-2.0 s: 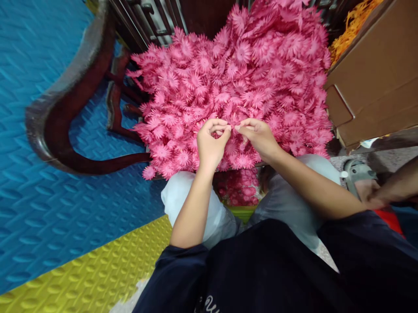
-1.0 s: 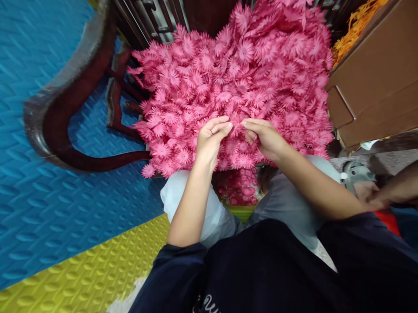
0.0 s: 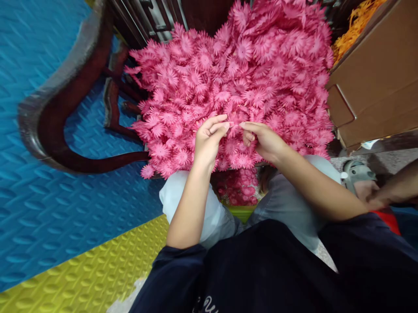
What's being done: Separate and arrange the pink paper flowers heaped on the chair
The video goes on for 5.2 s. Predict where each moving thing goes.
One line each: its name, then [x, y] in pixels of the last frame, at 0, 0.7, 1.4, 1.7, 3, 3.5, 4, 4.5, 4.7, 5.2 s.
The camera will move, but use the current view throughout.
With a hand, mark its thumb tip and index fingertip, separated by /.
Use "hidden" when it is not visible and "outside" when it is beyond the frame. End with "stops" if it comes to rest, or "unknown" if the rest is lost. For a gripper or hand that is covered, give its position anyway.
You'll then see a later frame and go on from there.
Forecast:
pink paper flower: hidden [220, 124] [148, 116] hidden hidden hidden hidden hidden hidden hidden
left hand: [231, 123]/[227, 117] [216, 115]/[210, 113] [151, 118]/[154, 113] unknown
right hand: [237, 123]/[247, 134] [235, 125]/[243, 132] [245, 127]/[249, 129] [237, 128]/[243, 137] [235, 126]/[243, 136] [236, 123]/[244, 136] [235, 127]/[237, 130] [241, 126]/[242, 127] [238, 128]/[238, 125] [237, 129]/[237, 127]

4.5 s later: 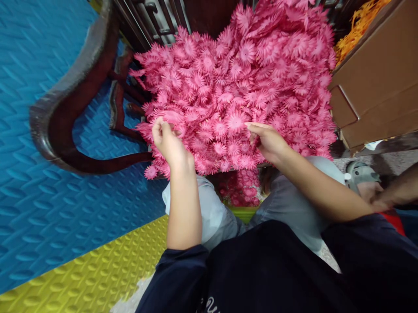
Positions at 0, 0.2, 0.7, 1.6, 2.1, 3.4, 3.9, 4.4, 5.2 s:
stack of pink paper flowers: [236, 123] [233, 127] [238, 131] [237, 131] [238, 129] [256, 114] [238, 130] [238, 129] [242, 120]
left hand: [162, 122]/[165, 118] [194, 116]/[192, 114] [237, 132]/[237, 132] [236, 132]/[234, 136] [239, 131]/[237, 134] [210, 115]/[205, 127] [237, 130]/[231, 134] [240, 127]/[235, 130] [169, 111]/[178, 120]
right hand: [244, 127]/[245, 128] [241, 129]/[242, 126] [240, 130]/[240, 128] [239, 130]/[242, 135] [240, 128]/[242, 133] [259, 115]/[263, 120] [241, 130]/[242, 134] [238, 127]/[243, 136] [246, 119]/[256, 132]

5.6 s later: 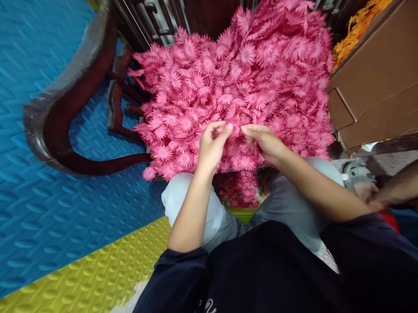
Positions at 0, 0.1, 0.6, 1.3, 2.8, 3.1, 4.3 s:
pink paper flower: hidden hidden hidden hidden [203, 120] [189, 115] hidden
left hand: [229, 125]/[225, 126] [228, 129]/[226, 133] [203, 125]/[182, 110] [239, 131]/[233, 130] [198, 111]/[200, 129] [183, 109]/[189, 125] [233, 130]/[234, 134]
right hand: [239, 128]/[245, 137] [239, 128]/[247, 138] [240, 127]/[247, 136] [239, 132]/[240, 136] [245, 121]/[255, 132] [243, 123]/[255, 133] [250, 109]/[243, 124]

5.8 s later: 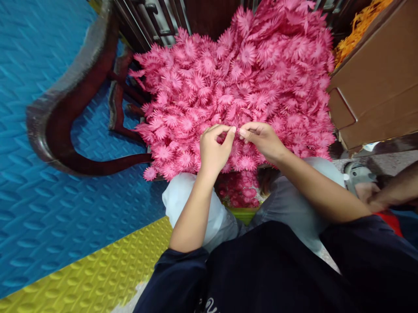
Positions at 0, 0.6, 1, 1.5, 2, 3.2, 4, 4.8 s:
left hand: [235, 128]/[237, 135] [237, 134]/[237, 135] [235, 131]/[236, 134] [235, 127]/[239, 132] [233, 129]/[236, 133] [190, 115]/[185, 117] [238, 133]/[237, 135] [227, 135]/[229, 135]
right hand: [236, 132]/[242, 139] [235, 134]/[239, 139] [235, 136]/[241, 138] [236, 132]/[241, 136] [243, 127]/[244, 131] [245, 124]/[247, 128] [238, 132]/[240, 137] [238, 131]/[243, 136]

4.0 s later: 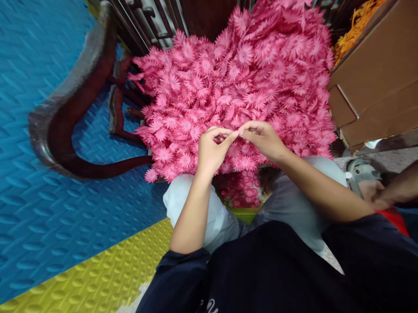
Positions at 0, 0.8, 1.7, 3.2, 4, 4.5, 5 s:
left hand: [237, 133]/[236, 135] [225, 136]/[228, 136] [233, 129]/[229, 135] [228, 134]/[233, 136] [229, 132]/[227, 135] [183, 115]/[183, 121] [238, 133]/[236, 136]
right hand: [236, 133]/[239, 137] [237, 132]/[241, 137] [241, 130]/[243, 135] [240, 134]/[238, 137] [240, 130]/[241, 135] [244, 128]/[244, 131] [240, 132]/[241, 134]

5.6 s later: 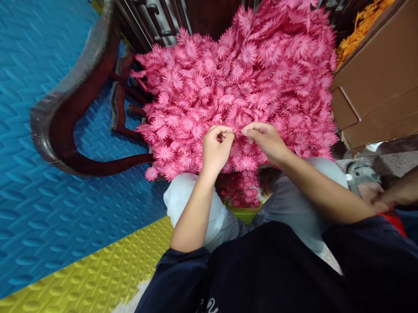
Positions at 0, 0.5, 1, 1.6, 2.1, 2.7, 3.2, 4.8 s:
stack of pink paper flowers: [238, 133] [240, 131] [245, 123] [240, 133] [238, 134] [243, 129] [239, 132] [245, 122]
left hand: [230, 133]/[234, 135] [234, 132]/[235, 131] [212, 116]/[212, 118] [239, 133]/[238, 134] [232, 136]/[235, 135] [203, 115]/[204, 127] [236, 127]/[233, 130] [180, 118]/[184, 122]
right hand: [243, 132]/[244, 136] [246, 130]/[246, 135] [253, 122]/[257, 129] [241, 133]/[242, 136] [243, 132]/[243, 136] [251, 127]/[254, 133] [243, 132]/[243, 135] [256, 120]/[262, 127]

